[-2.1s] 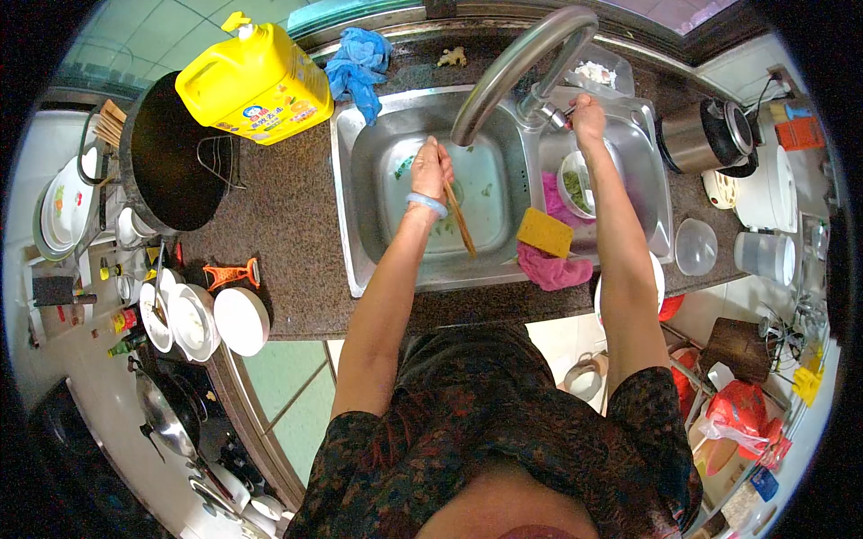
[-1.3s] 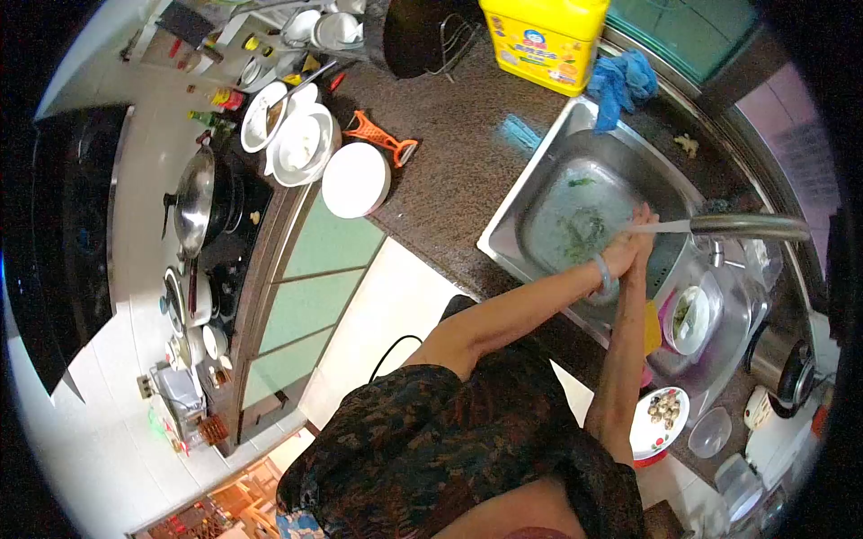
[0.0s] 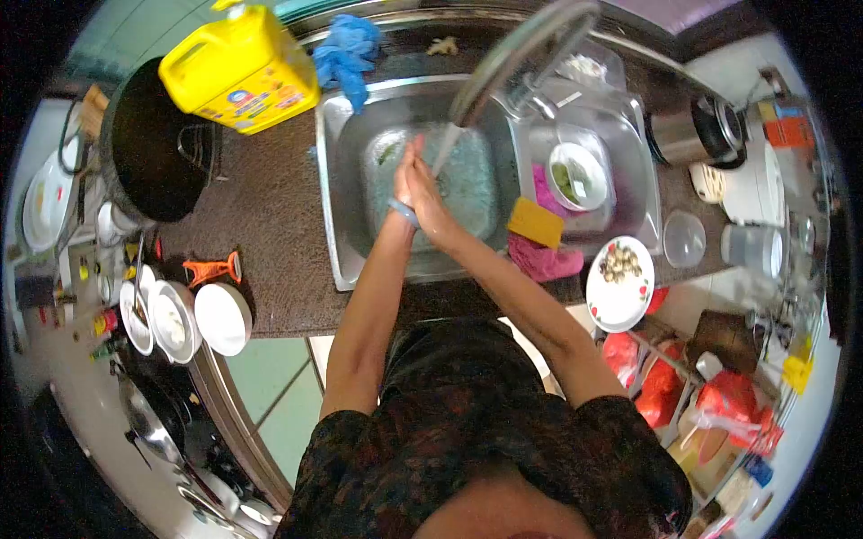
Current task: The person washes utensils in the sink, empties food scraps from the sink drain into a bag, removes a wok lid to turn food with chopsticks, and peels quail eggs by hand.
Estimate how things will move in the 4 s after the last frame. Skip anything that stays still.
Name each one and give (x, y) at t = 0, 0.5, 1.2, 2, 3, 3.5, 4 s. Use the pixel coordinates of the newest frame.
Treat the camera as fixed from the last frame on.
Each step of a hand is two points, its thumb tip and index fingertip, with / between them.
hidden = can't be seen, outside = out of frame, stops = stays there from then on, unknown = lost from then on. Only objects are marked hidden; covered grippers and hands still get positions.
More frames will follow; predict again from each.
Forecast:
bunch of wooden chopsticks: hidden hidden (406, 165) (443, 210) (410, 166) (370, 204) (39, 164)
chrome faucet lever: (565, 102) (565, 102) (565, 102) (565, 102) (559, 88) (536, 105) (563, 94)
left hand: (413, 148)/(429, 143) (439, 159)/(453, 149) (413, 149)/(418, 153) (405, 132)/(413, 151) (424, 168)/(426, 165) (379, 190)/(379, 183) unknown
right hand: (414, 166)/(417, 143) (430, 146)/(435, 132) (430, 149)/(435, 150) (448, 195)/(452, 222) (547, 94)/(553, 90) (518, 116)/(535, 95) (490, 168)/(493, 144)

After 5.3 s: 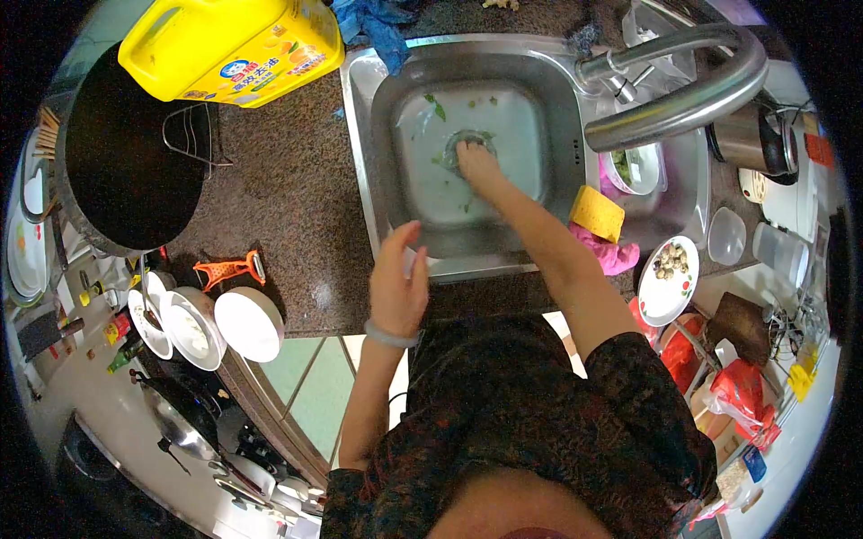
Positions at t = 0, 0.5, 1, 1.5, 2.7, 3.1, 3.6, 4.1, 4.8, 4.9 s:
translucent mesh strainer bag: (468, 148) (471, 159) (462, 183) (438, 204) (438, 214) (438, 215) (445, 211) (463, 207) (507, 210) (512, 205)
clump of green food scraps: hidden hidden hidden (461, 156) (463, 156) (463, 155) (480, 158) (494, 214) (535, 246) (538, 246)
left hand: (420, 249)/(411, 226) (448, 172)/(445, 173) (447, 162)/(455, 162) (423, 182)/(420, 173) (429, 195)/(437, 197) (425, 197)/(435, 195) (423, 192)/(432, 191) (434, 180)/(445, 182) (489, 202)/(514, 193) (506, 207)/(523, 202)
right hand: (469, 163)/(463, 149) (479, 155)/(476, 153) (451, 203)/(457, 195) (478, 162)/(469, 151) (471, 168)/(466, 164) (471, 165)/(461, 157) (474, 158)/(467, 152) (489, 178)/(482, 191) (533, 190)/(522, 201) (540, 192)/(528, 203)

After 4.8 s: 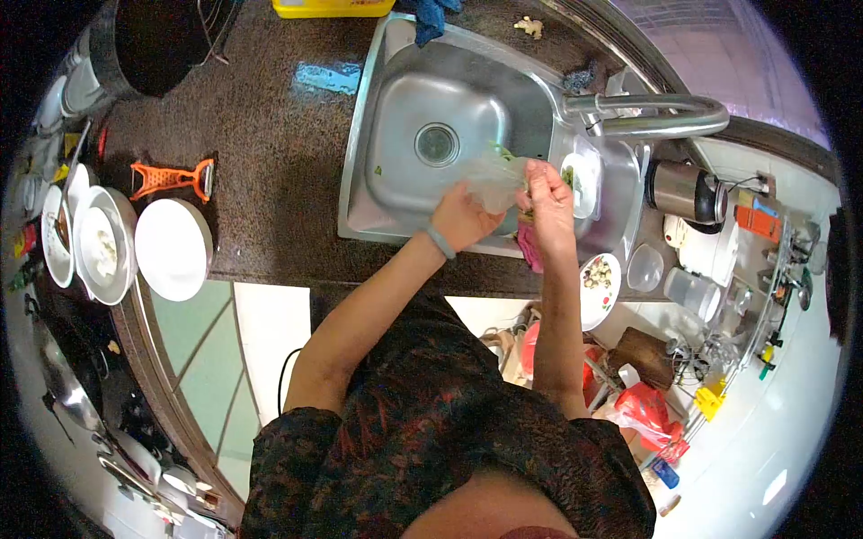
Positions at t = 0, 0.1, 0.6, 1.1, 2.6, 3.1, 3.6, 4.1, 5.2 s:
translucent mesh strainer bag: (494, 182) (496, 180) (502, 184) (505, 173) (540, 213) (541, 216) (537, 231) (541, 321) (631, 315)
left hand: (470, 176)/(494, 174) (478, 188)/(495, 187) (510, 179)/(523, 177) (504, 202)/(500, 190) (427, 159)/(425, 147) (462, 179)/(462, 170) (450, 177)/(446, 173) (483, 252)/(477, 258) (616, 322)/(616, 315)
right hand: (534, 164)/(519, 172) (540, 165)/(524, 174) (537, 191)/(525, 202) (520, 178)/(503, 187) (545, 226)/(537, 217) (548, 230)/(539, 223) (538, 246)/(528, 236) (541, 337)/(536, 321) (640, 323)/(634, 321)

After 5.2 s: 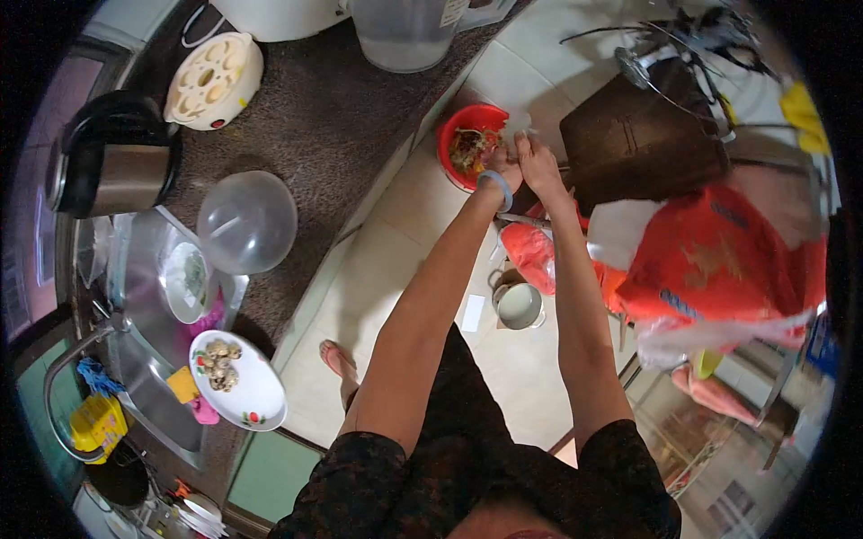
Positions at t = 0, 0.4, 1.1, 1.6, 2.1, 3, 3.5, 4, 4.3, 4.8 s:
chrome faucet lever: (101, 313) (101, 313) (101, 313) (101, 313) (106, 300) (99, 343) (99, 343) (97, 338) (92, 378) (92, 378)
translucent mesh strainer bag: (515, 129) (535, 131) hidden hidden hidden hidden hidden hidden hidden hidden
left hand: (520, 162)/(513, 149) (516, 149)/(516, 146) (435, 347)/(430, 339) (207, 484)/(214, 484) (143, 471)/(161, 475) (115, 409)/(118, 397) (125, 414)/(129, 395) (195, 477)/(190, 489) (190, 464)/(182, 473) (159, 446)/(155, 441)
right hand: (517, 135)/(524, 134) (547, 126)/(550, 117) (434, 288)/(440, 261) (129, 406)/(132, 398) (98, 296)/(111, 299) (119, 423)/(118, 419) (141, 440)/(134, 428) (109, 309)/(111, 287) (110, 344)/(104, 315) (221, 458)/(228, 455)

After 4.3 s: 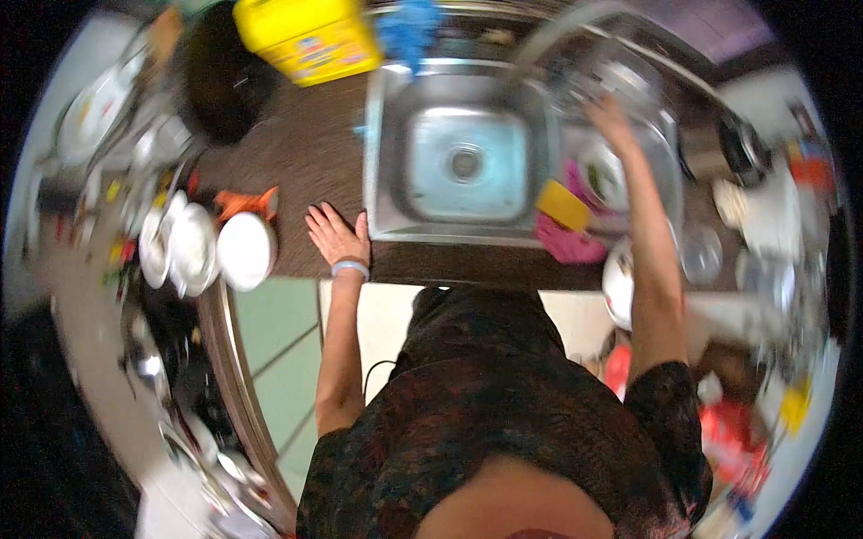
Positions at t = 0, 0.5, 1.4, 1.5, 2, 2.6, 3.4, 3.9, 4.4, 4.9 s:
orange vegetable peeler: (247, 203) (247, 203) (297, 178) (317, 182) (318, 284) (285, 326) (323, 298) (539, 279) (783, 366) hidden
floral plate of quail eggs: (624, 283) (624, 283) (637, 274) (637, 267) (491, 171) (333, 162) (325, 160) stops
left hand: (365, 214)/(324, 203) (388, 158)/(386, 149) (323, 201)/(321, 195) (336, 213)/(331, 206) (297, 293)/(299, 279) (269, 338)/(271, 326) (281, 305)/(286, 291) (517, 266)/(523, 266) (553, 236)/(557, 222) (576, 242)/(584, 225)
right hand: (583, 105)/(591, 91) (591, 298)/(585, 301) (635, 310)/(634, 302) (638, 306)/(639, 296) (528, 201)/(526, 191) (365, 170)/(365, 167) (354, 175)/(363, 173) (567, 333)/(567, 314) (769, 363)/(766, 358) (827, 269)/(825, 270)

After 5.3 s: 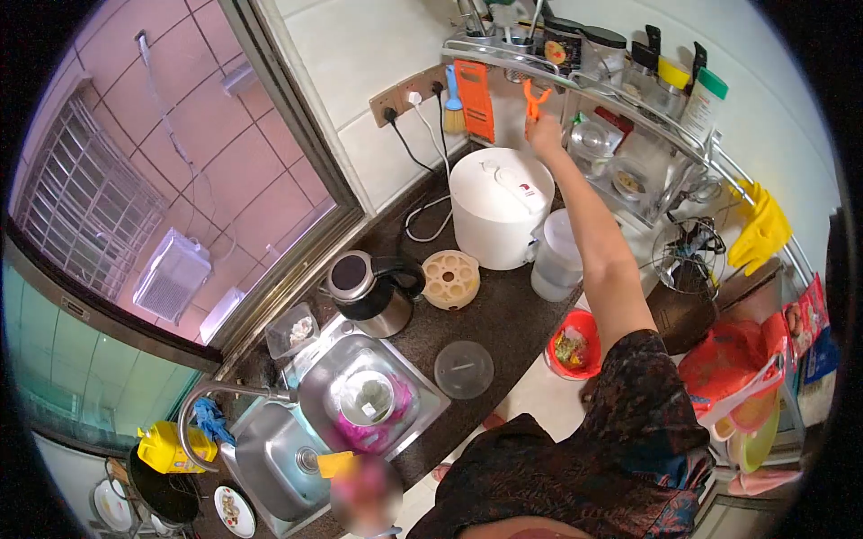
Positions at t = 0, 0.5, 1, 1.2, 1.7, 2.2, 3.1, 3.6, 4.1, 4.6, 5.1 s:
left hand: (353, 474)/(353, 471) (373, 521)/(365, 516) outside outside outside outside outside outside outside outside outside
right hand: (526, 118)/(531, 122) (514, 131)/(517, 120) outside outside outside unknown

